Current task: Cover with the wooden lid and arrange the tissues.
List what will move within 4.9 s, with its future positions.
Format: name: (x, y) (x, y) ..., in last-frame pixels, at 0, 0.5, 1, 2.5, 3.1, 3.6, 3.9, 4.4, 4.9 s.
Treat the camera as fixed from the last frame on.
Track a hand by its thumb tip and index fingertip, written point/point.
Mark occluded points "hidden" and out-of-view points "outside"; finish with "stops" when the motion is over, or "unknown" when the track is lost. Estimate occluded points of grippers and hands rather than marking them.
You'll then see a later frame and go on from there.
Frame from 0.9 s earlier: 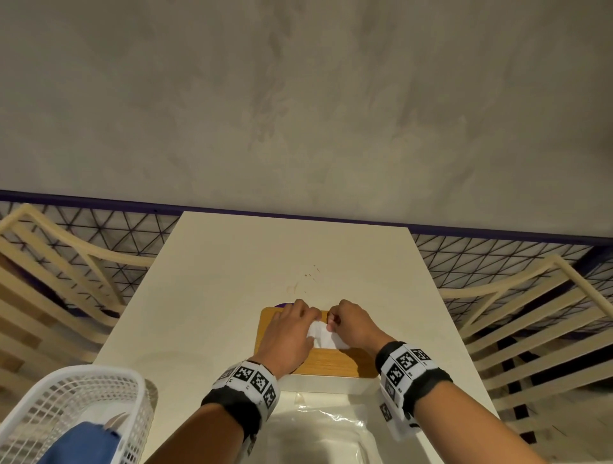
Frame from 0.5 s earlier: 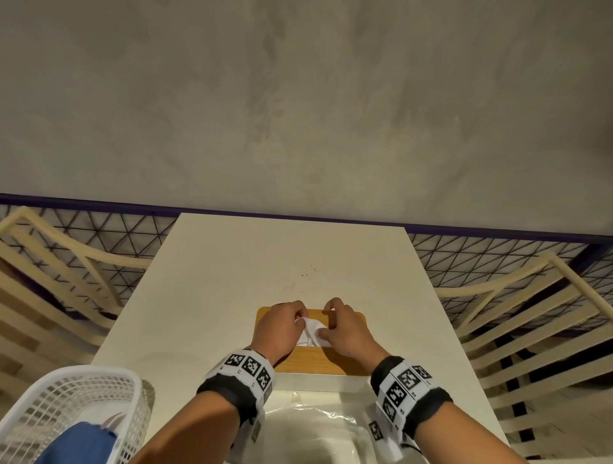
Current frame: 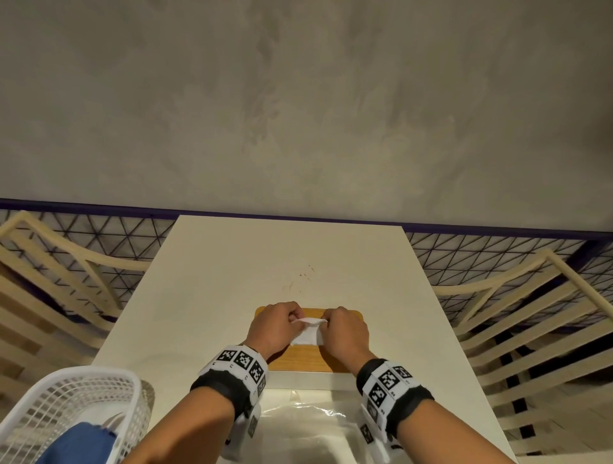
left hand: (304, 320)/(306, 320) (295, 311)/(299, 314) (312, 335)/(304, 312) (307, 312)/(307, 313) (275, 316)/(284, 319) (280, 331)/(283, 327) (275, 320)/(280, 325) (278, 316)/(274, 318) (273, 313)/(275, 324)
right hand: (325, 321)/(323, 325) (299, 336)/(314, 312) (316, 315)/(316, 322) (309, 323)/(310, 304) (334, 324)/(326, 316) (332, 335)/(336, 309) (354, 335)/(337, 337) (361, 322)/(349, 315) (354, 322)/(350, 329)

